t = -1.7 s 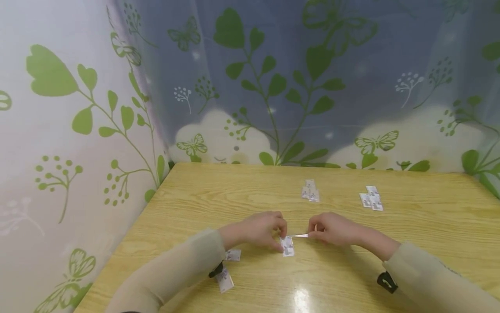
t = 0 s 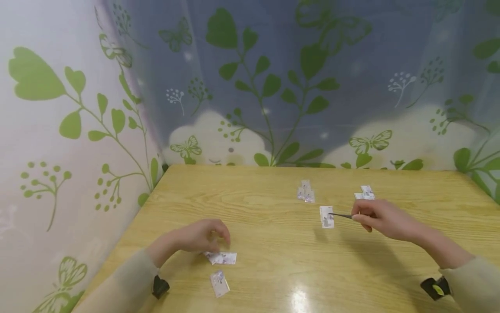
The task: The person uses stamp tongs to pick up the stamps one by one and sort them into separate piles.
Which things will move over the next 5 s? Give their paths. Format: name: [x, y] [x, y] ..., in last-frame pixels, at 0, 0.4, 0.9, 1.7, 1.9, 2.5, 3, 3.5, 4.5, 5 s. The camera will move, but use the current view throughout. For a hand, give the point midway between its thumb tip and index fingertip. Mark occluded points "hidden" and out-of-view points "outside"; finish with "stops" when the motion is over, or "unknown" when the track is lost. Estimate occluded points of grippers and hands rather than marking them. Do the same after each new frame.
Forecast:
metal stamp tongs: [348, 216] [368, 211] [399, 202] [399, 205] [398, 205] [384, 204] [322, 217] [288, 228] [248, 254] [251, 249]
white postage stamp: [327, 217] [347, 212] [377, 203] [381, 206] stops
right hand: [349, 217] [370, 211] [397, 203] [395, 205] [394, 205] [380, 203] [321, 216] [288, 227] [254, 250] [256, 246]

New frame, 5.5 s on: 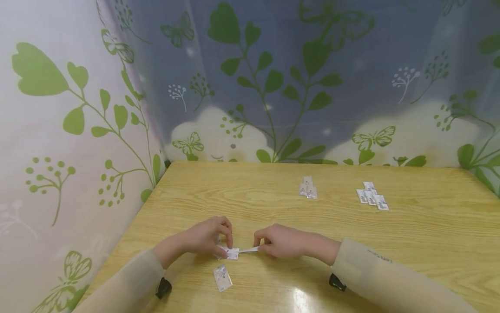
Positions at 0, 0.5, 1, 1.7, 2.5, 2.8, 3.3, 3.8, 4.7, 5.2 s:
metal stamp tongs: [255, 250] [251, 249] [268, 245] [303, 238] [300, 228] [304, 231] [302, 230] [301, 232] [334, 218] [374, 207]
white postage stamp: [229, 253] [228, 253] [244, 251] [280, 242] [281, 238] [282, 238] [283, 237] [283, 235] [311, 215] [352, 203]
left hand: [230, 248] [230, 248] [229, 247] [272, 232] [277, 234] [277, 234] [277, 233] [277, 232] [245, 248] [238, 259]
right hand: [257, 246] [255, 245] [271, 240] [305, 233] [302, 225] [304, 227] [303, 228] [302, 230] [332, 217] [370, 208]

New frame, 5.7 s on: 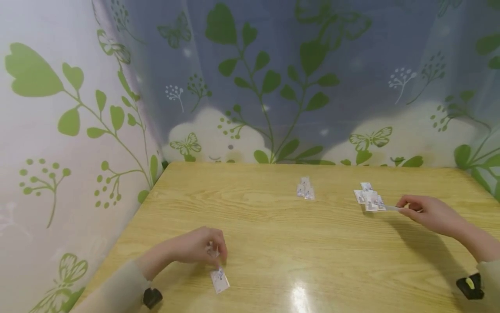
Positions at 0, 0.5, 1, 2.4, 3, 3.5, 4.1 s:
metal stamp tongs: [394, 208] [386, 210] [386, 211] [272, 250] [245, 274] [243, 277] [240, 276]
white postage stamp: [372, 202] [364, 206] stops
left hand: [225, 258] [217, 271] stops
right hand: [389, 207] [383, 209] [382, 210] [274, 247] [251, 268] [248, 271] [246, 271]

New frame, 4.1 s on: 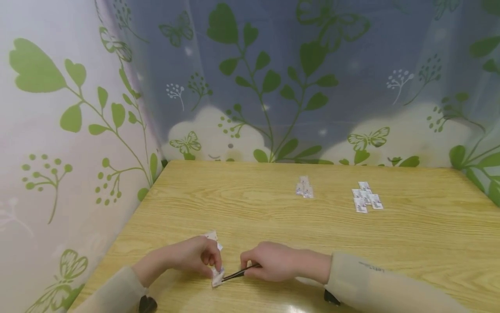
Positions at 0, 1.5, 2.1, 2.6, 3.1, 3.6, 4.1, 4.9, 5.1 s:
metal stamp tongs: [240, 273] [296, 234] [297, 233] [298, 226] [301, 227] [302, 225] [323, 207] [339, 193] [335, 192]
pale pink postage stamp: [218, 276] [278, 237] [281, 238] [286, 233] [285, 232] [284, 230] [301, 210] [319, 196] [316, 195]
left hand: [218, 268] [269, 225] [276, 231] [278, 232] [278, 232] [276, 230] [231, 224] [207, 234] [207, 234]
right hand: [246, 268] [297, 231] [299, 229] [300, 223] [303, 223] [304, 221] [323, 206] [339, 192] [334, 192]

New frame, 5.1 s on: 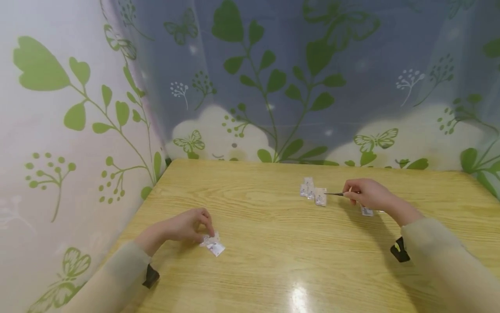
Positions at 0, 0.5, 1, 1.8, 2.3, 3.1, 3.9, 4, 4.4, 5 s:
metal stamp tongs: [340, 194] [338, 195] [339, 194] [261, 226] [240, 231] [229, 231] [229, 232] [229, 231] [247, 214] [291, 224]
pale pink postage stamp: [210, 240] [210, 240] [210, 240] [210, 240] [210, 240] [209, 239] [210, 240] [210, 239] [226, 221] [270, 235]
left hand: [210, 234] [209, 235] [210, 234] [210, 234] [210, 234] [208, 233] [208, 234] [209, 232] [222, 216] [265, 223]
right hand: [339, 194] [337, 194] [337, 194] [263, 222] [244, 228] [233, 228] [235, 228] [235, 227] [252, 212] [293, 220]

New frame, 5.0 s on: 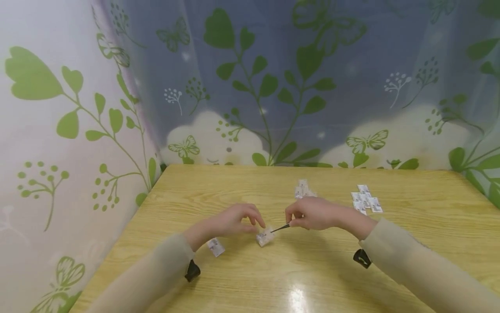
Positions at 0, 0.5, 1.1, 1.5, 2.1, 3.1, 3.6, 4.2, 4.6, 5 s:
metal stamp tongs: [285, 226] [289, 233] [288, 229] [295, 234] [292, 238] [290, 234] [290, 233] [315, 205] [334, 183] [330, 181]
pale pink postage stamp: [265, 237] [270, 243] [272, 242] [271, 242] [272, 241] [271, 241] [273, 241] [295, 212] [313, 187] [312, 186]
left hand: [260, 225] [267, 236] [266, 238] [266, 238] [266, 238] [267, 238] [268, 238] [224, 228] [213, 236] [212, 236]
right hand: [287, 222] [291, 228] [290, 227] [295, 232] [293, 235] [291, 231] [290, 229] [315, 204] [332, 184] [329, 181]

